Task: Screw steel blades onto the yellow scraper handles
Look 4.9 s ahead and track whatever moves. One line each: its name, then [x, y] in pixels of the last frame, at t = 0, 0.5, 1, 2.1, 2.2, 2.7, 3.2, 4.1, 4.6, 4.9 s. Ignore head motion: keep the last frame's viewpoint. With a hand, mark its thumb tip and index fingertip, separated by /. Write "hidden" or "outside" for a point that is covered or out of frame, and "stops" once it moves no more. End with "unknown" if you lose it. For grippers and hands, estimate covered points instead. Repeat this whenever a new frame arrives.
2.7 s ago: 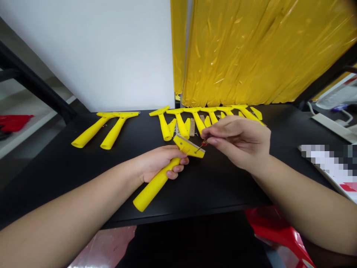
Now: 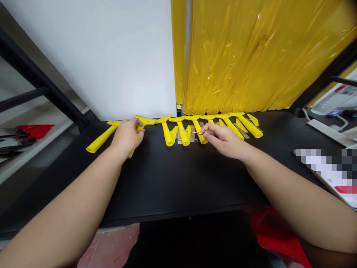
small screwdriver: [200, 133] [200, 135] [200, 138] [199, 137] [199, 135] [201, 129] [201, 132] [211, 135] [224, 149] [225, 149]
yellow scraper handle: [166, 129] [166, 129] [166, 129] [163, 126] [160, 123] [192, 134] [192, 140] [194, 163] [192, 164] [192, 164]
left hand: [143, 130]/[142, 127] [142, 128]/[137, 117] [141, 132]/[141, 126] [165, 133]/[168, 132] [163, 130]/[166, 128] [193, 156]/[196, 150] [195, 166]/[183, 159] [186, 169]/[193, 162] [169, 140]/[173, 136] [172, 144]/[169, 140]
right hand: [203, 135]/[201, 138] [203, 136]/[202, 139] [201, 140]/[200, 143] [201, 140]/[201, 142] [202, 137]/[202, 139] [192, 138]/[199, 137] [191, 146]/[198, 135] [207, 143]/[211, 143] [221, 154]/[224, 156] [224, 151]/[222, 152]

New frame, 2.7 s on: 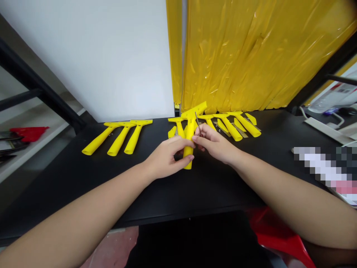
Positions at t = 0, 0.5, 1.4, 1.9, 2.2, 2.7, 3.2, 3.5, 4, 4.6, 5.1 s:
small screwdriver: [199, 129] [199, 132] [210, 135] [222, 149] [224, 149] [225, 153] [225, 153] [225, 153] [223, 155] stops
yellow scraper handle: [190, 134] [191, 140] [193, 163] [191, 165] stops
left hand: [192, 157]/[194, 151] [193, 167]/[182, 160] [184, 170]/[192, 163] [168, 141]/[172, 137] [170, 144]/[168, 141] [171, 145]/[176, 143] [172, 146]/[166, 146] [169, 146]/[165, 147] [163, 149]/[162, 150] [162, 144]/[162, 145] [166, 146]/[163, 145]
right hand: [190, 139]/[197, 138] [189, 147]/[196, 136] [205, 144]/[210, 144] [219, 154]/[223, 156] [222, 150]/[221, 152] [225, 151]/[218, 149] [220, 151]/[217, 148] [219, 153]/[216, 148] [229, 155]/[221, 153] stops

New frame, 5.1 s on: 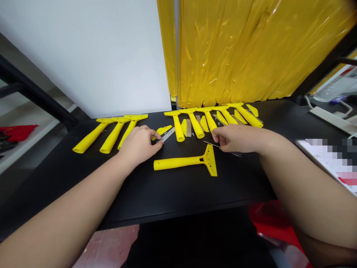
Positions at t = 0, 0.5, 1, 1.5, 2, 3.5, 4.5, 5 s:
yellow scraper handle: [188, 161] [188, 161] [188, 161] [188, 161] [188, 161] [188, 161] [183, 157] [178, 147]
steel blade: [167, 135] [166, 140] [165, 140] [165, 139] [165, 139] [184, 139] [206, 121] [203, 122]
left hand: [162, 142]/[159, 141] [156, 147]/[154, 147] [155, 149]/[153, 149] [155, 147]/[156, 142] [153, 146]/[157, 143] [168, 144]/[165, 147] [176, 162]/[184, 154] [169, 153]/[175, 145]
right hand: [226, 148]/[219, 145] [227, 148]/[219, 145] [227, 148]/[220, 145] [227, 148]/[220, 145] [227, 148]/[221, 145] [188, 142]/[187, 135] [201, 123]/[206, 125] [203, 124]/[207, 125]

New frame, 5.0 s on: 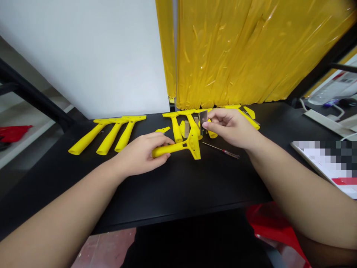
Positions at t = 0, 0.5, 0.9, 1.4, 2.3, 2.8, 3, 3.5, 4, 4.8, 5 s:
steel blade: [201, 124] [199, 133] [198, 136] [198, 137] [199, 136] [206, 135] [207, 135] [206, 136] [205, 136] [200, 141] [199, 141]
small yellow clamp plate: [161, 131] [161, 131] [161, 131] [161, 131] [161, 131] [160, 133] [159, 133] [159, 132] [159, 131] [181, 142] [182, 143]
left hand: [167, 155]/[173, 147] [167, 149]/[171, 142] [168, 149]/[173, 141] [169, 150]/[174, 142] [170, 150]/[174, 142] [153, 136]/[156, 132] [157, 139]/[157, 135] [156, 134]/[156, 136] [157, 133]/[156, 130] [175, 145]/[177, 146] [176, 147]/[178, 148]
right hand: [201, 126]/[206, 127] [198, 136]/[198, 132] [196, 139]/[200, 129] [190, 140]/[197, 139] [190, 142]/[194, 138] [197, 141]/[203, 139] [196, 140]/[203, 138] [195, 142]/[203, 139] [195, 140]/[202, 138] [192, 144]/[197, 142] [190, 146]/[194, 142]

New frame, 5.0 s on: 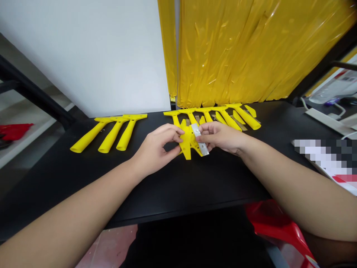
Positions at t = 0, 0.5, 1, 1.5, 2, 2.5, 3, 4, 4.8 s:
yellow scraper handle: [176, 153] [174, 152] [173, 154] [167, 158] [166, 169] [169, 161] [175, 162] [137, 140] [135, 139]
steel blade: [200, 139] [198, 142] [197, 146] [196, 139] [193, 145] [186, 131] [183, 129] [140, 108] [137, 105]
small yellow clamp plate: [185, 140] [192, 143] [191, 144] [189, 140] [187, 148] [181, 135] [180, 134] [139, 113] [136, 111]
left hand: [178, 145]/[180, 146] [186, 149]/[190, 148] [186, 151]/[191, 149] [187, 150]/[182, 136] [190, 145]/[175, 137] [178, 135]/[174, 121] [181, 136]/[184, 141] [137, 115]/[141, 116] [134, 113]/[139, 113]
right hand: [191, 144]/[196, 140] [190, 143]/[195, 129] [186, 143]/[192, 134] [187, 142]/[194, 132] [184, 149]/[192, 138] [180, 151]/[184, 150] [180, 137]/[187, 144] [165, 130]/[166, 135] [157, 141]/[156, 142]

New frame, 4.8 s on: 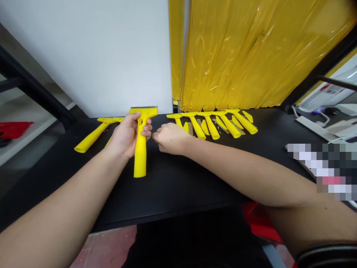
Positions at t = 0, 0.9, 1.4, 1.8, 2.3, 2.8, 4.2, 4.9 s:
yellow scraper handle: [141, 140] [169, 177] [169, 179] [168, 179] [168, 179] [167, 179] [165, 173] [167, 172]
steel blade: [144, 107] [202, 164] [199, 163] [200, 164] [199, 165] [199, 165] [190, 147] [190, 144]
small yellow clamp plate: [143, 113] [194, 161] [194, 162] [194, 163] [194, 163] [194, 164] [187, 151] [187, 149]
tiny screw: hidden [189, 152] [189, 153] [189, 154] [189, 153] [189, 154] [182, 144] [181, 142]
left hand: [141, 115]/[146, 114] [198, 157]/[196, 161] [197, 160]/[194, 163] [197, 160]/[195, 162] [196, 160]/[195, 163] [196, 161]/[195, 163] [189, 149]/[190, 155] [190, 148]/[188, 151]
right hand: [161, 142]/[160, 144] [192, 151]/[193, 155] [193, 149]/[194, 151] [194, 152]/[189, 157] [192, 154]/[189, 157] [191, 156]/[190, 159] [194, 158]/[192, 160] [195, 158]/[196, 150]

